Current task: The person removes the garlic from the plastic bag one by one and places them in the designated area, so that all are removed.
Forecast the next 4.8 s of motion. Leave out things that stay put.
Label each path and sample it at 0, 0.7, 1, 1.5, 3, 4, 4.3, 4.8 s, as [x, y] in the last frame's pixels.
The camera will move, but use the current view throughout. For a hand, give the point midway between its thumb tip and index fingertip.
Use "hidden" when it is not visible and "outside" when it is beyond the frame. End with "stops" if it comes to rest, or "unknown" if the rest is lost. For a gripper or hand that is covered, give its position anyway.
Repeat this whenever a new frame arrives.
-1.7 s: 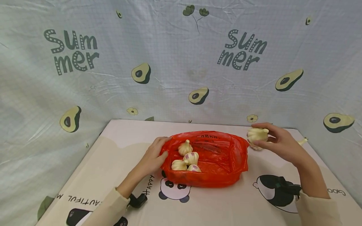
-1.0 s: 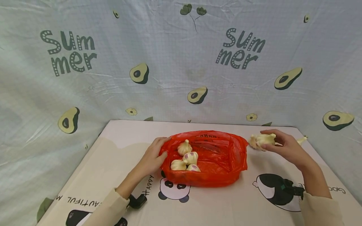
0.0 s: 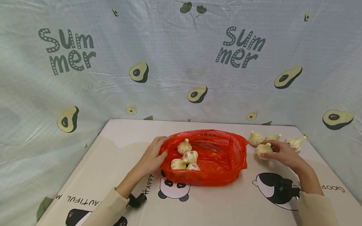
right hand: [257, 149] [256, 150] [254, 152] [255, 152] [250, 140] [228, 139] [218, 136] [199, 136]

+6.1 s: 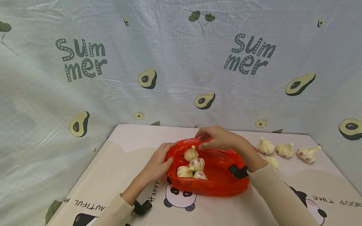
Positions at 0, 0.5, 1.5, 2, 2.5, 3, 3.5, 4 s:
white garlic bulb: [191, 154] [191, 154] [188, 155] [189, 152] [192, 147] [203, 142] [225, 139] [254, 140]
right hand: [196, 144] [194, 151] [187, 152] [187, 147] [191, 142] [204, 136] [227, 134] [256, 135]

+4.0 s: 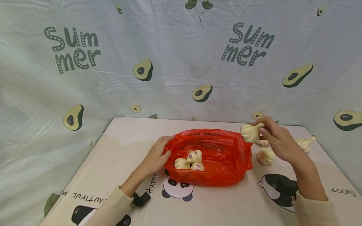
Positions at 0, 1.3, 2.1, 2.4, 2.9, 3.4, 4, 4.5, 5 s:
white garlic bulb: [251, 132] [286, 149] [284, 155] stops
right hand: [253, 128] [290, 145] [286, 150] [283, 152] [284, 151] [284, 146] [278, 139] [267, 136] [252, 134]

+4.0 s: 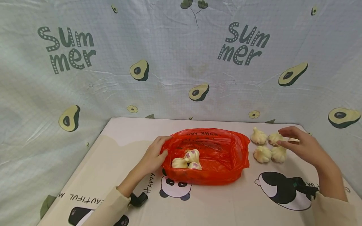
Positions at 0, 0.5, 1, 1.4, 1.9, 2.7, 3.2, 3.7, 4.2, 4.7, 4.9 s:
right hand: [274, 137] [263, 135] [248, 133] [226, 135] [197, 142] [190, 148] [189, 158] [188, 160] [190, 159] [189, 152] [189, 150]

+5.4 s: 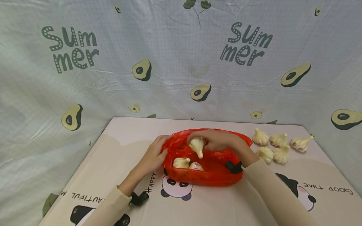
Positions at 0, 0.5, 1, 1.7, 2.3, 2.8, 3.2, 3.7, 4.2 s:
purple-marked garlic bulb: [197, 146] [201, 142] [209, 139] [224, 136] [244, 135] [260, 137] [272, 138] [288, 138] [300, 138]
right hand: [194, 147] [196, 143] [204, 142] [217, 138] [237, 137] [254, 139] [266, 140] [284, 140] [295, 138]

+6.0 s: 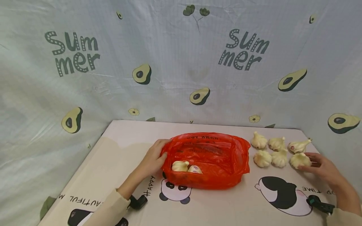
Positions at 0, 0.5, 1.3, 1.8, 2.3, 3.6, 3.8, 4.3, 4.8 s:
right hand: [299, 159] [298, 158] [299, 157] [301, 158] [305, 153] [291, 139] [288, 138] [284, 138] [283, 138]

